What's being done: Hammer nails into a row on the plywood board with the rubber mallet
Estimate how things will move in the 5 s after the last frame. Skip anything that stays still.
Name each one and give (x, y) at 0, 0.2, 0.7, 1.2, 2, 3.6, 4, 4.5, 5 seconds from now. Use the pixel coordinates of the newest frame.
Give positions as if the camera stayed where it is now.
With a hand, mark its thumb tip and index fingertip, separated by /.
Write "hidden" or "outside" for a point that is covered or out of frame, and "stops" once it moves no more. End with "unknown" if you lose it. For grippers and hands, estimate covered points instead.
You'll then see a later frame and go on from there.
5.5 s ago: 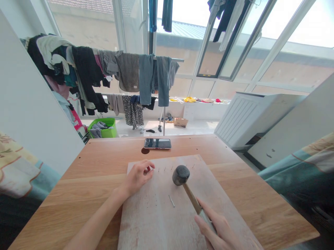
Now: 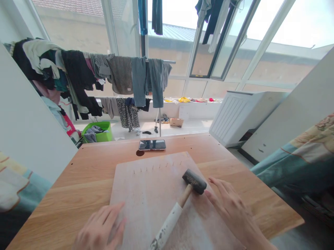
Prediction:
plywood board: (164, 201) (164, 201) (164, 201) (164, 201) (164, 201) (149, 207) (88, 222) (98, 221) (169, 206)
right hand: (208, 191)/(207, 179) (192, 179)/(191, 171) (183, 159)/(182, 157) (170, 165)/(169, 161) (156, 164)/(157, 162) (203, 201)/(199, 190) (149, 224)/(144, 216) (156, 217)/(151, 207) (222, 205)/(219, 199)

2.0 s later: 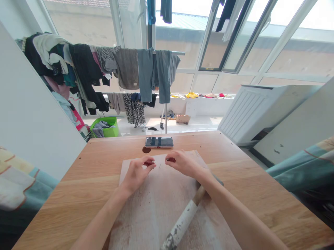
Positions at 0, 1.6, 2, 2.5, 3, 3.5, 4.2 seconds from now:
rubber mallet: (199, 195) (199, 195) (199, 195) (199, 195) (199, 195) (220, 212) (238, 205)
plywood board: (170, 199) (159, 206) (100, 216) (109, 217) (178, 208) (179, 204) (179, 204)
metal nail: (190, 163) (190, 163) (190, 163) (190, 163) (190, 163) (159, 173) (189, 167)
left hand: (155, 165)/(155, 163) (104, 245)/(105, 218) (27, 244)/(28, 230) (38, 229)/(37, 229) (123, 222)/(124, 217) (156, 173)/(158, 176) (186, 167)/(190, 169)
right hand: (164, 163)/(164, 161) (215, 207)/(210, 193) (156, 226)/(151, 217) (163, 219)/(158, 209) (237, 213)/(233, 205) (206, 211)/(207, 214) (227, 212)/(227, 191)

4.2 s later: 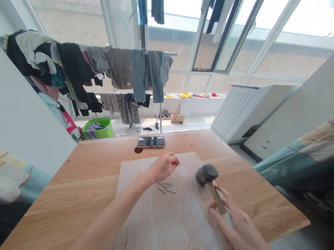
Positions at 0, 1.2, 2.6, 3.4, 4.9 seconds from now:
rubber mallet: (217, 197) (212, 186) (214, 190) (214, 190) (197, 179)
metal nail: (179, 165) (190, 163) stops
left hand: (175, 165)/(180, 167) (188, 165)/(191, 160) (169, 187)/(172, 187) (181, 163)/(183, 164) (178, 165)/(183, 157)
right hand: (212, 205)/(213, 186) (209, 194)/(206, 187) (212, 197)/(207, 193) (211, 198)/(206, 192) (195, 186)/(191, 179)

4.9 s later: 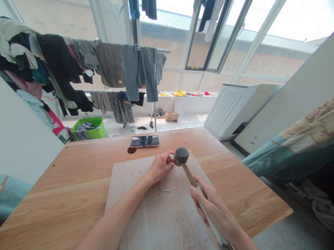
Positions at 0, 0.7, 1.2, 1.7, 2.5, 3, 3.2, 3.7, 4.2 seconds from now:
rubber mallet: (191, 177) (203, 196) (203, 195) (201, 193) (183, 177) (189, 182) (196, 190) (195, 194) (196, 194)
left hand: (172, 164)/(177, 156) (160, 189)/(167, 194) (167, 163)/(170, 163) (166, 166)/(168, 166) (165, 166)/(168, 162) (164, 173)/(165, 168) (164, 190)/(168, 190) (159, 165)/(161, 165) (159, 167)/(161, 166)
right hand: (189, 185)/(185, 178) (204, 216)/(201, 200) (207, 213)/(202, 199) (203, 210)/(199, 196) (181, 187)/(177, 182) (187, 193)/(184, 184) (197, 203)/(195, 192) (199, 208)/(198, 196) (196, 206)/(196, 196)

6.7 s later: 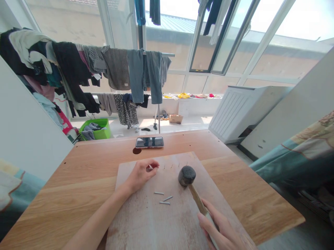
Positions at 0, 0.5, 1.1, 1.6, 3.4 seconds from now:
rubber mallet: hidden (190, 190) (171, 182) (170, 183) hidden
metal nail: (159, 193) (159, 193) (159, 193) (159, 193) (151, 170)
left hand: (156, 169)/(159, 169) (157, 169)/(160, 170) (155, 170)/(158, 169) (154, 170)/(157, 169) (150, 171)/(151, 170)

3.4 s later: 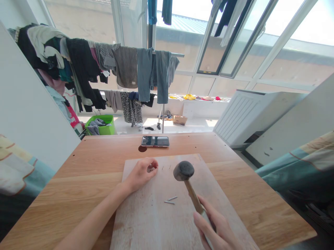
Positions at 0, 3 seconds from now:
metal nail: (173, 199) (151, 167)

